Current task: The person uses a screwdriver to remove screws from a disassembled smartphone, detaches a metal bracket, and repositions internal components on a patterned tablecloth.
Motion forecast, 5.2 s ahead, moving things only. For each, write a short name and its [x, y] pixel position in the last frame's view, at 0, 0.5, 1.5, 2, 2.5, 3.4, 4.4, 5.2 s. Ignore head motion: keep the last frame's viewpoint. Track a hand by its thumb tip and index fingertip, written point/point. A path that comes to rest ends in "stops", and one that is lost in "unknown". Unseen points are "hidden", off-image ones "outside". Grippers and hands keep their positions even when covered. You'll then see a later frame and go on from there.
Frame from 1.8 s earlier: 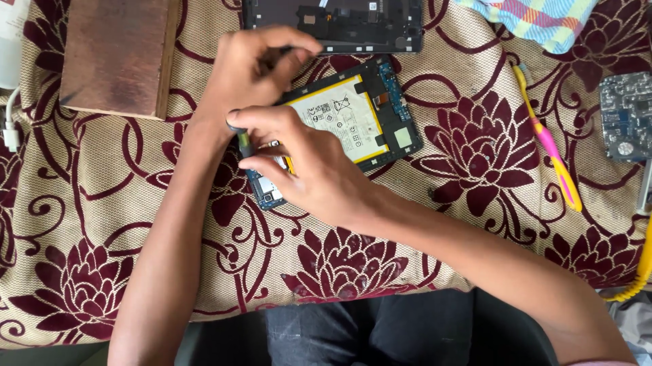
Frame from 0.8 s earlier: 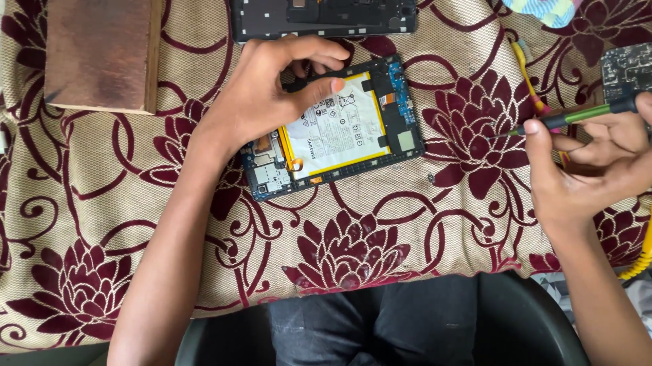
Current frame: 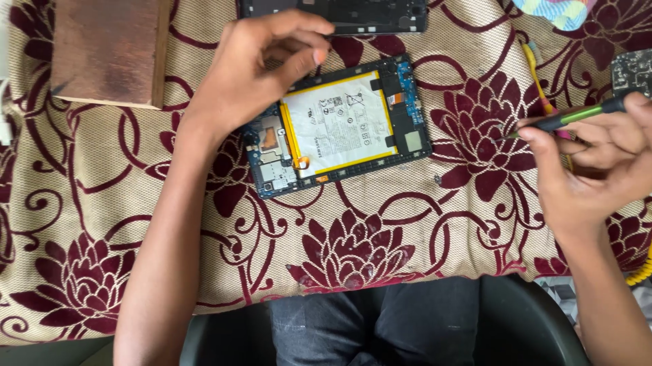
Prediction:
green and black screwdriver: [570, 117] [308, 112] [260, 101] [235, 123] [204, 137] [217, 136] [249, 90] [545, 19]
left hand: [319, 55]/[330, 28] outside [229, 4]/[248, 14] [229, 5]/[247, 15] outside/[213, 7] outside/[218, 25] outside [391, 157]/[401, 93]
right hand: [537, 129]/[630, 106] [308, 121]/[333, 72] [259, 114]/[276, 67] [238, 130]/[233, 95] [209, 141]/[208, 128] [205, 135]/[202, 106] [242, 115]/[242, 62] [533, 49]/[610, 6]

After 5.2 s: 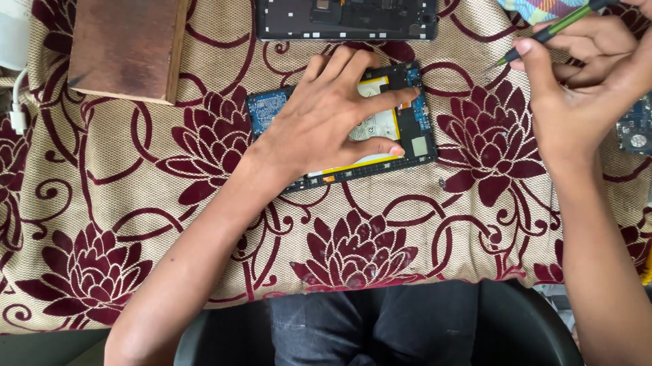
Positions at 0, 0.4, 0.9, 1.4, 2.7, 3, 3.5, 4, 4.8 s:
green and black screwdriver: [553, 28] [553, 31] [543, 39] [492, 65] [491, 69] [492, 69] [491, 69] [491, 71] [479, 75]
right hand: [541, 57]/[617, 18] [546, 45]/[571, 30] [529, 48]/[536, 34] [487, 73]/[551, 34] [484, 74]/[554, 32] [488, 77]/[556, 33] [486, 77]/[553, 36] [486, 80]/[548, 40] [469, 87]/[542, 47]

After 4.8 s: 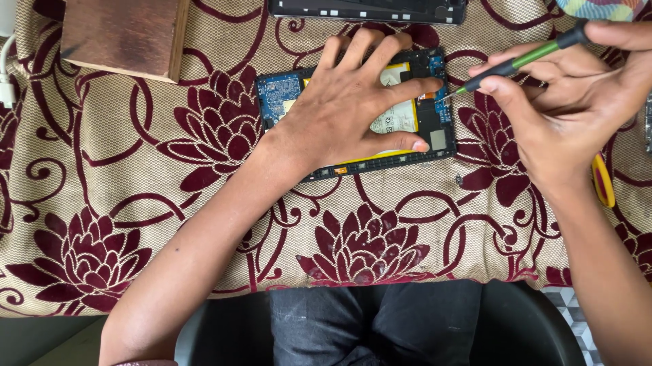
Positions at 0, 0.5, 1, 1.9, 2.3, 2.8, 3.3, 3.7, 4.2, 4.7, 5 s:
green and black screwdriver: [514, 64] [474, 79] [455, 69] [469, 70] [482, 64] [471, 80] [470, 78] [483, 70] [516, 59] [484, 76] [491, 58]
left hand: [426, 157]/[439, 89] [426, 156]/[437, 88] [423, 153]/[426, 88] [425, 151]/[436, 82] [426, 151]/[433, 83] [421, 151]/[426, 84] [424, 151]/[438, 83] [422, 152]/[434, 83] stops
right hand: [499, 77]/[597, 34] [473, 87]/[524, 64] [434, 84]/[488, 43] [456, 83]/[511, 57] [452, 71]/[530, 39] [445, 90]/[514, 67] [477, 83]/[523, 66] [456, 78]/[531, 49] [489, 72]/[585, 41] [464, 87]/[525, 56] [472, 78]/[546, 17]

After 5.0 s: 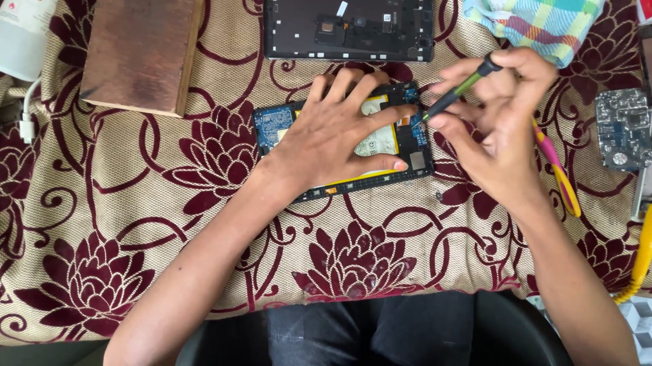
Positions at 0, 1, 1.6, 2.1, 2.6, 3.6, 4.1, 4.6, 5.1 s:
green and black screwdriver: [456, 93] [455, 93] [457, 96] [471, 94] [460, 95] [462, 118] [415, 124] [537, 77] [553, 75]
flat black bracket plate: [352, 30] [352, 30] [352, 30] [352, 30] [352, 30] [352, 30] [352, 30] [352, 30] [376, 29]
left hand: [405, 172]/[410, 112] [410, 171]/[413, 118] [409, 170]/[412, 117] [409, 170]/[415, 117] [409, 172]/[414, 117] [408, 161]/[408, 111] [406, 165]/[405, 110] [401, 145]/[401, 97] [353, 44]/outside
right hand: [444, 110]/[494, 61] [457, 100]/[487, 72] [455, 102]/[494, 75] [451, 102]/[515, 70] [445, 114]/[505, 78] [437, 117]/[444, 84] [424, 126]/[433, 116] [511, 74]/[516, 82] [543, 51]/[536, 47]

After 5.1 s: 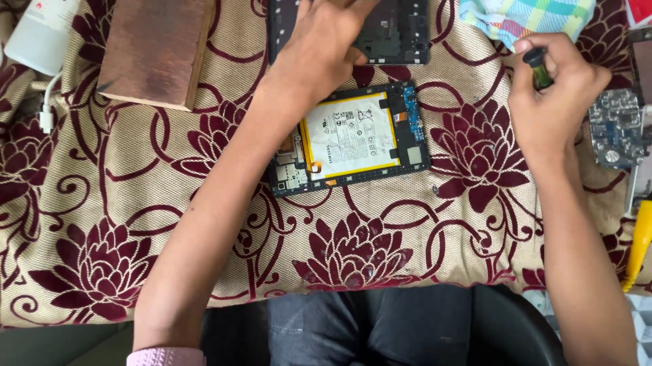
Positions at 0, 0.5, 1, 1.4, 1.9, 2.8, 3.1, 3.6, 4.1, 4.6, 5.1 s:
green and black screwdriver: [540, 71] [497, 120] [516, 123] [469, 168] [471, 161] [445, 188] [434, 205] [444, 187] [445, 185] [521, 162] [475, 158]
flat black bracket plate: [373, 33] [461, 78] [457, 96] [444, 92] [435, 76] [432, 117] [420, 123] [409, 124] [409, 124] [413, 126] [418, 150]
left hand: [352, 47]/outside [413, 79]/[449, 51] [437, 96]/[455, 58] [433, 94]/[448, 29] [412, 87]/[421, 7] [372, 87]/[391, 65] [370, 90]/[389, 73] [386, 99]/[401, 89] [365, 104]/[399, 99] [367, 104]/[402, 78] [384, 113]/[419, 84]
right hand: [529, 50]/[522, 46] [461, 100]/[462, 92] [472, 93]/[475, 97] [461, 116]/[460, 97] [464, 104]/[460, 84] [444, 143]/[442, 138] [435, 156]/[424, 149] [419, 170]/[412, 151] [426, 168]/[416, 152] [544, 156]/[501, 126] [435, 156]/[444, 141]

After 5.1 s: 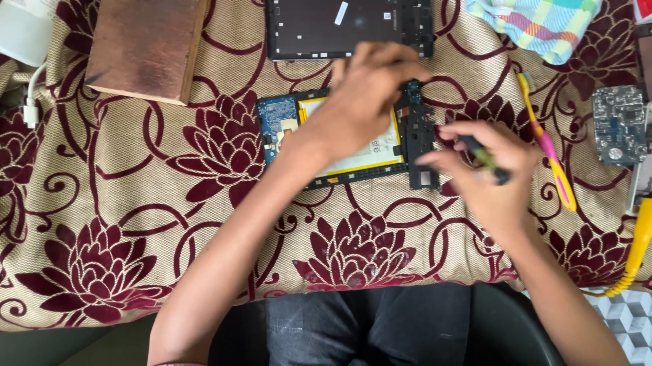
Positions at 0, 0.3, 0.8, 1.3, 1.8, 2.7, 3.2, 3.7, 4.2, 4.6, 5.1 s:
green and black screwdriver: [481, 156] [496, 151] [495, 154] [495, 155] [493, 154] [499, 139] [487, 116] [466, 124] [468, 131] [464, 136] [453, 135]
flat black bracket plate: [422, 147] [468, 118] [464, 116] [462, 118] [460, 120] [449, 117] [421, 121] [414, 121] stops
left hand: [386, 108]/[424, 78] [399, 109]/[405, 102] [405, 110]/[412, 107] [387, 109]/[410, 110] [390, 117]/[400, 118] [390, 125]/[401, 118] [369, 109]/[398, 105] [405, 134]/[410, 106] [413, 158]/[404, 111] [408, 147]/[408, 110] [398, 157]/[403, 113]
right hand: [440, 154]/[449, 138] [461, 117]/[485, 120] [469, 124]/[483, 131] [469, 125]/[482, 130] [466, 126]/[479, 131] [454, 125]/[472, 119] [431, 112]/[446, 102] [419, 117]/[439, 112] [420, 142]/[433, 119] [422, 146]/[433, 126] [420, 151]/[424, 125]

